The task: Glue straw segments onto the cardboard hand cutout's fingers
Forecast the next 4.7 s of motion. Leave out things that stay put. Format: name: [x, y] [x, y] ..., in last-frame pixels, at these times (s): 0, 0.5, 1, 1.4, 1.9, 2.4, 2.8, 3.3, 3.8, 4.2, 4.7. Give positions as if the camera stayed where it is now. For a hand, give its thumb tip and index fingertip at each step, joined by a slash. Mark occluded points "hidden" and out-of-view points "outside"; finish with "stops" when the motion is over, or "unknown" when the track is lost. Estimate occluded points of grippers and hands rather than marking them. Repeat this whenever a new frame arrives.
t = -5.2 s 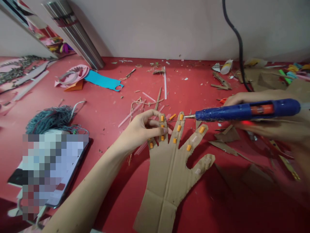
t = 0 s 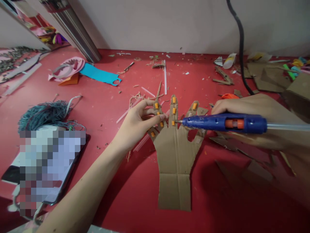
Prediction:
cardboard hand cutout: [175, 154] [175, 154] [175, 155] [175, 157] [175, 160] stops
blue hot glue gun: hidden hidden [224, 122] [237, 116] [232, 117] [231, 115] [232, 114] [230, 116] [228, 118] [227, 118] [225, 116]

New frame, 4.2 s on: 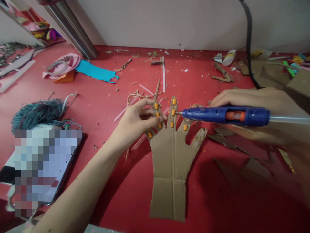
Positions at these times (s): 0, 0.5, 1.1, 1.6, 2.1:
cardboard hand cutout: [172, 157] [172, 157] [174, 157] [180, 159] [179, 157]
blue hot glue gun: [226, 115] [225, 114] [248, 105] [248, 113] [235, 125]
left hand: [170, 120]/[160, 109] [166, 120]/[160, 110] [164, 122]/[161, 111] [163, 124]/[164, 113] [165, 122]/[164, 109]
right hand: [216, 118]/[213, 116] [217, 117]/[213, 115] [226, 109]/[222, 110] [234, 124]/[221, 118] [225, 123]/[212, 125]

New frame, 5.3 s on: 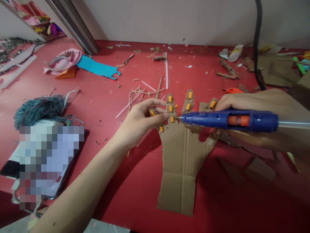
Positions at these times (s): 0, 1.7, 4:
cardboard hand cutout: [183, 154] [184, 153] [161, 162]
blue hot glue gun: [228, 120] [229, 121] [246, 109]
left hand: [170, 116]/[169, 108] [171, 116]/[168, 108] [176, 121]/[168, 110]
right hand: [215, 127]/[213, 119] [217, 123]/[213, 120] [230, 112]/[228, 108]

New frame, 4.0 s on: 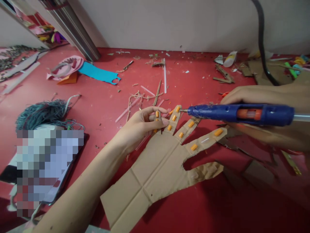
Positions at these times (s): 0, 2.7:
cardboard hand cutout: [160, 166] [161, 158]
blue hot glue gun: [239, 113] [262, 80]
left hand: [174, 125]/[166, 114] [177, 126]/[165, 123]
right hand: [225, 116]/[223, 112] [231, 98]/[235, 87]

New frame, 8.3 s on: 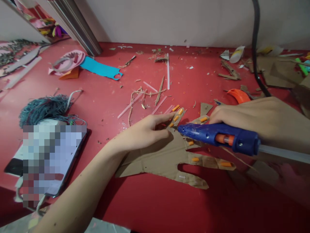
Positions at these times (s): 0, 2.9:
left hand: [171, 135]/[184, 118] [170, 133]/[177, 119]

